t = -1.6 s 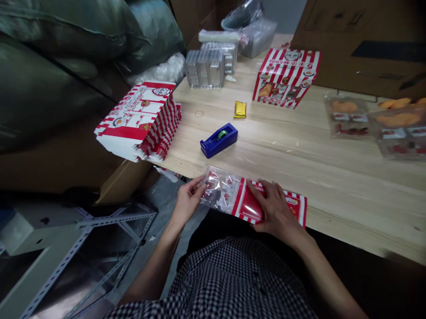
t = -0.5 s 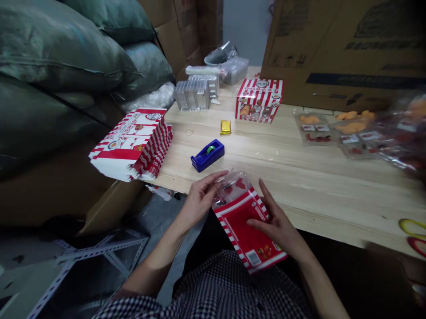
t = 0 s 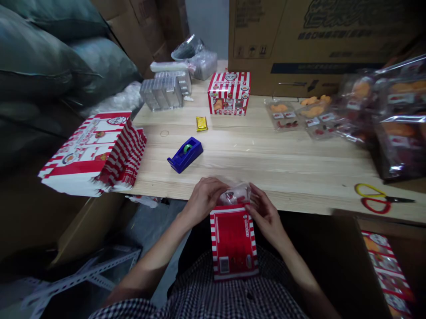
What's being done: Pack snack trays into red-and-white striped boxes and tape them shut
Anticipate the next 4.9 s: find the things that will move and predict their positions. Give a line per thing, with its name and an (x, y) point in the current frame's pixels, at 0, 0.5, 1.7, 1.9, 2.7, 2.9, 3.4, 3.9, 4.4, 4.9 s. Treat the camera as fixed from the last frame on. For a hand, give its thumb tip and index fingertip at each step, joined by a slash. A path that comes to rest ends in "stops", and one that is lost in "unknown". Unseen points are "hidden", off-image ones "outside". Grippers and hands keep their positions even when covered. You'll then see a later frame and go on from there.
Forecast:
red-and-white striped box: (234, 240) (234, 243) (235, 239) (234, 243) (240, 233) (239, 226) (239, 217) (244, 223) (238, 231) (237, 230)
clear plastic snack tray: (233, 195) (232, 204) hidden hidden hidden hidden (238, 205) (244, 213) hidden hidden
left hand: (227, 190)/(232, 191) (228, 205)/(228, 208) (221, 218)/(219, 205) (227, 219)/(224, 211) (221, 206)/(225, 208) (224, 202)/(224, 198) (226, 201)/(230, 198) (234, 205)/(239, 202) (230, 205)/(233, 195) (228, 206)/(231, 203)
right hand: (248, 206)/(249, 187) (244, 200)/(240, 202) (248, 215)/(250, 218) (246, 216)/(249, 219) (255, 218)/(257, 217) (254, 210)/(255, 211) (262, 198)/(258, 188) (262, 208)/(257, 198) (251, 209)/(250, 201) (251, 207)/(246, 204)

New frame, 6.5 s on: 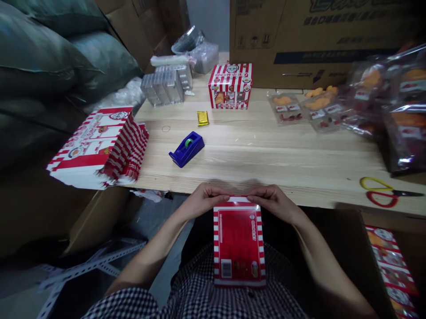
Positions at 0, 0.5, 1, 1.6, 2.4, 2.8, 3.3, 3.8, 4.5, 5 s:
red-and-white striped box: (238, 242) (238, 245) (240, 247) (243, 240) (239, 238) (249, 248) (234, 203) (236, 210) (238, 215) (238, 219)
left hand: (231, 201)/(236, 197) (231, 205)/(235, 201) (226, 215)/(233, 203) (178, 158)/(174, 152) (173, 161)/(172, 165) (171, 167)/(172, 169) (235, 199)/(237, 207) (234, 201)/(238, 208) (233, 201)/(236, 212) (233, 202)/(235, 211)
right hand: (248, 200)/(241, 198) (249, 204)/(241, 202) (258, 210)/(248, 207) (253, 206)/(245, 200) (247, 205)/(239, 200) (258, 209)/(252, 205) (247, 216)/(237, 207) (246, 211)/(233, 199) (245, 215)/(238, 199) (243, 211)/(229, 205)

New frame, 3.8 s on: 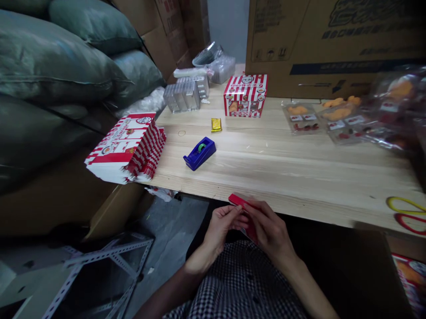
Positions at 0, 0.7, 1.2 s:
red-and-white striped box: (244, 215) (245, 220) (245, 224)

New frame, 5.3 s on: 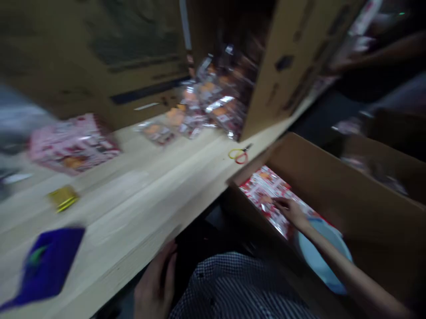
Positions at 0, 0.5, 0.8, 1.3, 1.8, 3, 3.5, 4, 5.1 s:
red-and-white striped box: hidden hidden hidden (129, 267) (145, 280) (152, 284) (153, 266) (171, 273) (160, 305)

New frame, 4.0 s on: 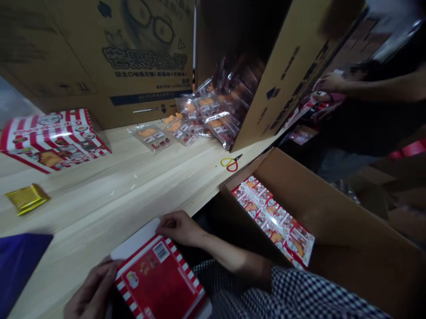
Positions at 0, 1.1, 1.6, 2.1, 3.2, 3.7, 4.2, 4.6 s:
red-and-white striped box: (158, 279) (147, 313) outside (143, 318) outside outside outside outside
left hand: (119, 269)/(117, 263) (110, 289)/(120, 272) (121, 273)/(126, 260) (104, 292)/(118, 272) (111, 282)/(126, 263) (116, 281)/(129, 266) (98, 313)/(118, 277) outside/(105, 295)
right hand: (146, 237)/(156, 232) (152, 246)/(141, 251) (137, 257)/(132, 253) (149, 251)/(140, 252) (133, 260)/(129, 260) (140, 258)/(131, 262) (153, 260)/(139, 264) (153, 261)/(143, 263)

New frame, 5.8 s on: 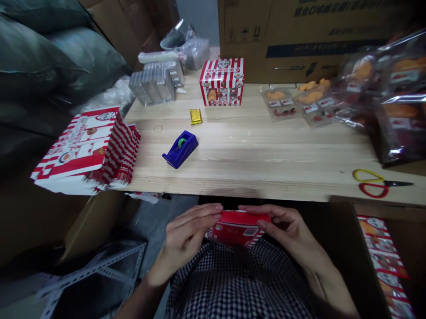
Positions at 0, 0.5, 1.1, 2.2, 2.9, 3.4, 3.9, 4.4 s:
red-and-white striped box: (237, 228) (231, 224) (228, 227) (237, 221) (237, 208) (240, 211) (243, 214) (240, 208)
left hand: (208, 224)/(223, 220) (216, 216)/(218, 212) (225, 219)/(230, 214) (170, 152)/(167, 156) (199, 191)/(203, 186) (233, 203)/(213, 182) (230, 207)/(207, 179) (217, 170)/(217, 163)
right hand: (257, 221)/(248, 210) (243, 216)/(238, 207) (238, 221)/(234, 212) (259, 207)/(256, 199) (264, 216)/(258, 206) (257, 226)/(250, 214) (264, 216)/(256, 207) (273, 179)/(270, 174)

